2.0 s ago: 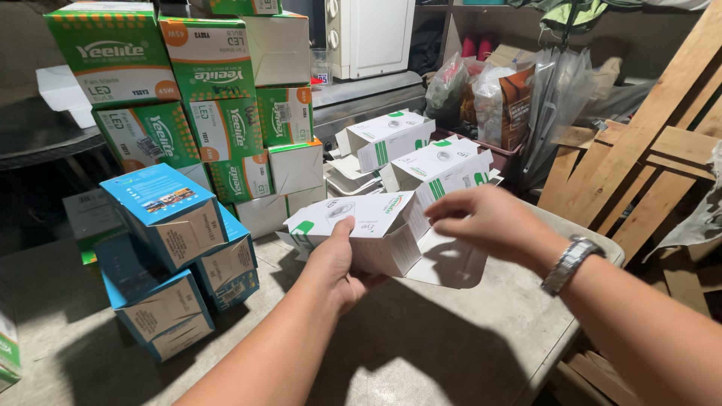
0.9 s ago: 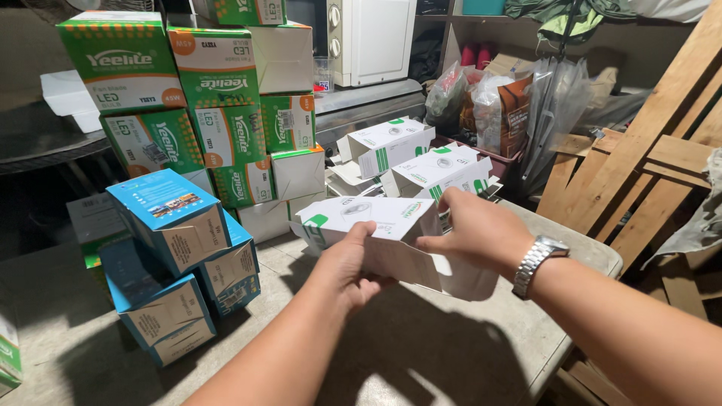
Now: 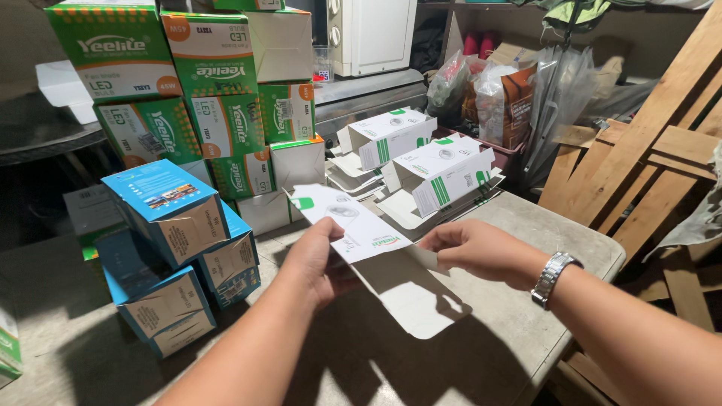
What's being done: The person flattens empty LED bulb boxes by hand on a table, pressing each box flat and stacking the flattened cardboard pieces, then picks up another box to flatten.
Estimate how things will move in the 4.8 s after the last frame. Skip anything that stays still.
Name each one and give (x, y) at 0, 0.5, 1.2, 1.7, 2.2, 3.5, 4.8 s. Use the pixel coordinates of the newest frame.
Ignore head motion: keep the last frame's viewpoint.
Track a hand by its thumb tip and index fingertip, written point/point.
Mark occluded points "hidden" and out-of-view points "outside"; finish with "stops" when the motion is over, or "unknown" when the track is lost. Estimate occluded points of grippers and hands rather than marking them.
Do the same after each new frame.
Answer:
white and green LED bulb box: (361, 239) (371, 243) (423, 280) (423, 301) (409, 312) (411, 303) (408, 298)
left hand: (341, 229)/(354, 232) (354, 217)/(364, 216) (402, 273)/(391, 235) (421, 284)/(410, 252) (414, 293)/(409, 265) (403, 291)/(396, 264) (366, 277)/(356, 256)
right hand: (440, 263)/(420, 255) (453, 214)/(456, 176) (471, 243)/(477, 206) (465, 269)/(471, 240) (423, 298)/(418, 270) (427, 298)/(430, 267) (453, 286)/(457, 257)

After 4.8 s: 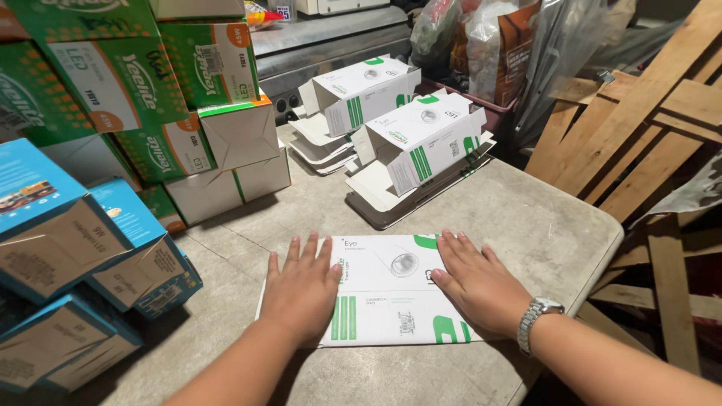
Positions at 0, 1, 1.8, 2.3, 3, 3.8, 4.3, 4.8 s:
white and green LED bulb box: (386, 290) (391, 291) (389, 257) (396, 241) (392, 272) (381, 289) (380, 303) (382, 304)
left hand: (335, 269)/(325, 241) (336, 265)/(316, 234) (363, 231)/(326, 185) (343, 202)/(331, 201) (353, 230)/(341, 224) (348, 266)/(330, 253) (360, 288)/(346, 253) (391, 295)/(369, 250)
right hand: (437, 275)/(442, 238) (450, 275)/(451, 245) (467, 226)/(480, 227) (470, 189)/(467, 220) (439, 234)/(434, 220) (405, 275)/(399, 238) (401, 306)/(392, 264) (397, 301)/(397, 262)

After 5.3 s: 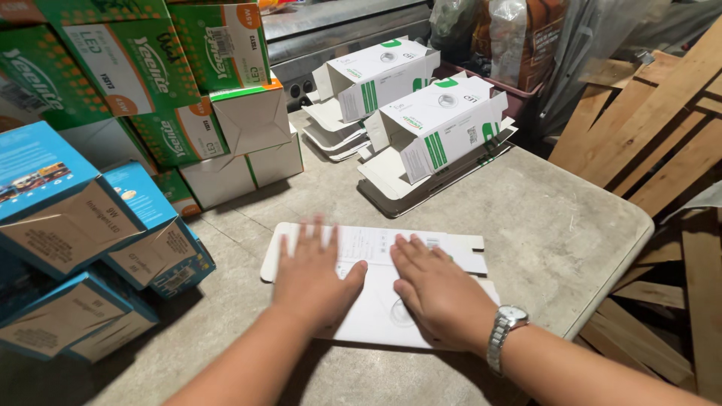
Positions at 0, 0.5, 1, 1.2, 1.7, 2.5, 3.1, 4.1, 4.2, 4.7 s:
white and green LED bulb box: (381, 285) (379, 291) (384, 290) (386, 287) (391, 289) (391, 286) (392, 281) (401, 277) (402, 275) (403, 263)
left hand: (365, 264)/(335, 218) (341, 259)/(335, 229) (381, 286)/(372, 247) (355, 270)/(348, 235) (389, 278)/(385, 240) (396, 268)/(392, 237) (343, 252)/(326, 225) (339, 249)/(303, 227) (338, 245)/(299, 236) (320, 219)/(330, 231)
right hand: (397, 285)/(396, 249) (411, 280)/(413, 243) (404, 291)/(408, 249) (421, 281)/(427, 238) (404, 298)/(407, 256) (403, 277)/(402, 242) (442, 267)/(448, 231) (442, 243)/(462, 219) (448, 241)/(473, 222) (461, 214)/(458, 230)

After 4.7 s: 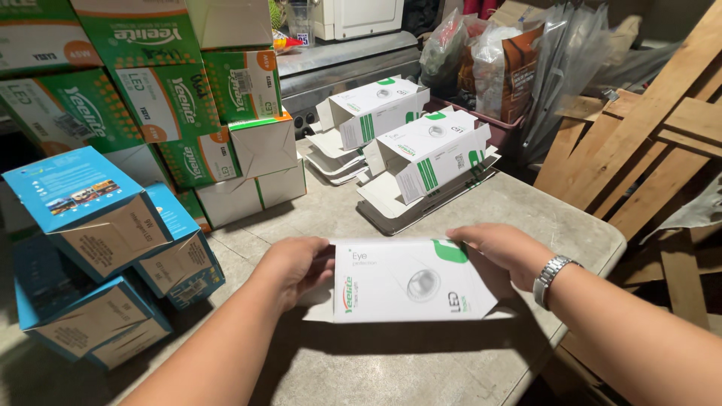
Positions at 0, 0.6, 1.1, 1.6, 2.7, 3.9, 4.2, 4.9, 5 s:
white and green LED bulb box: (400, 280) (401, 248) (396, 268) (387, 283) (384, 286) (388, 298) (393, 290) stops
left hand: (324, 239)/(333, 251) (328, 235)/(328, 201) (325, 275)/(333, 246) (341, 304)/(333, 283) (377, 301)/(328, 247) (375, 293)/(334, 247) (364, 290)/(318, 250) (359, 276)/(330, 244) (350, 273)/(323, 241)
right hand: (452, 233)/(450, 249) (463, 233)/(456, 204) (467, 274)/(453, 254) (452, 304)/(449, 290) (424, 303)/(405, 262) (412, 293)/(414, 254) (423, 281)/(425, 245) (414, 280)/(422, 243) (422, 277)/(432, 241)

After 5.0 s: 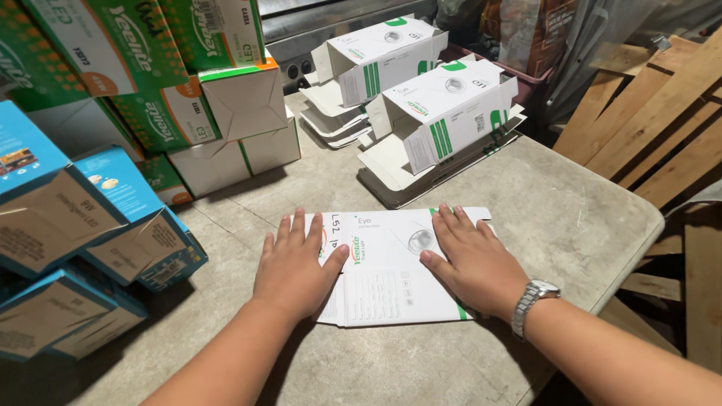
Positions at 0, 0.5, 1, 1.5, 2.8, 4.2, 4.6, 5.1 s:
white and green LED bulb box: (393, 267) (404, 270) (402, 267) (409, 265) (407, 251) (417, 192) (418, 219) (417, 250)
left hand: (346, 249)/(315, 212) (401, 270)/(371, 217) (366, 271)/(313, 213) (353, 320)/(358, 212) (304, 216)/(276, 202) (314, 152)/(310, 143) (312, 190)/(312, 187) (324, 240)/(316, 234)
right hand: (426, 255)/(439, 214) (407, 275)/(415, 236) (445, 258)/(454, 219) (475, 277)/(466, 202) (484, 213)/(498, 172) (523, 134)/(551, 169) (509, 164)/(513, 177) (479, 218)/(487, 200)

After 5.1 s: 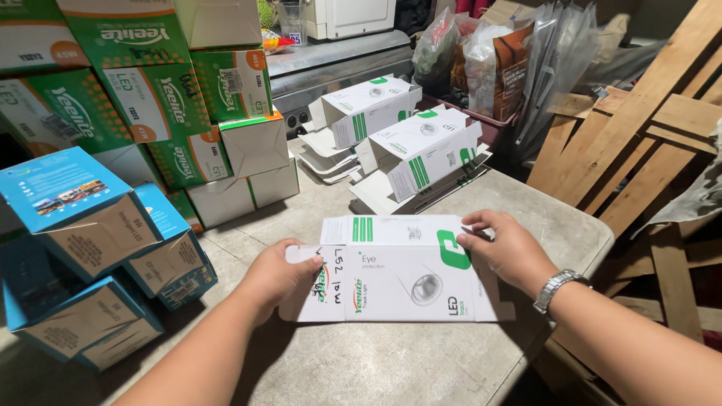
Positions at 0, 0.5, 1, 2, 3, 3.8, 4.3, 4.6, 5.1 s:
white and green LED bulb box: (404, 268) (405, 286) (406, 293) (405, 293) (406, 291) (403, 291) (403, 288) (409, 294) (408, 294)
left hand: (321, 262)/(314, 257) (348, 278)/(357, 243) (395, 299)/(376, 257) (391, 288)/(366, 250) (408, 298)/(374, 248) (378, 276)/(375, 248) (390, 269)/(379, 237) (394, 291)/(391, 259) (352, 274)/(341, 248)
right hand: (456, 238)/(463, 223) (458, 268)/(433, 248) (432, 282)/(435, 254) (404, 297)/(407, 266) (431, 281)/(437, 246) (429, 279)/(429, 248) (413, 276)/(418, 238) (417, 293)/(417, 255) (455, 278)/(461, 246)

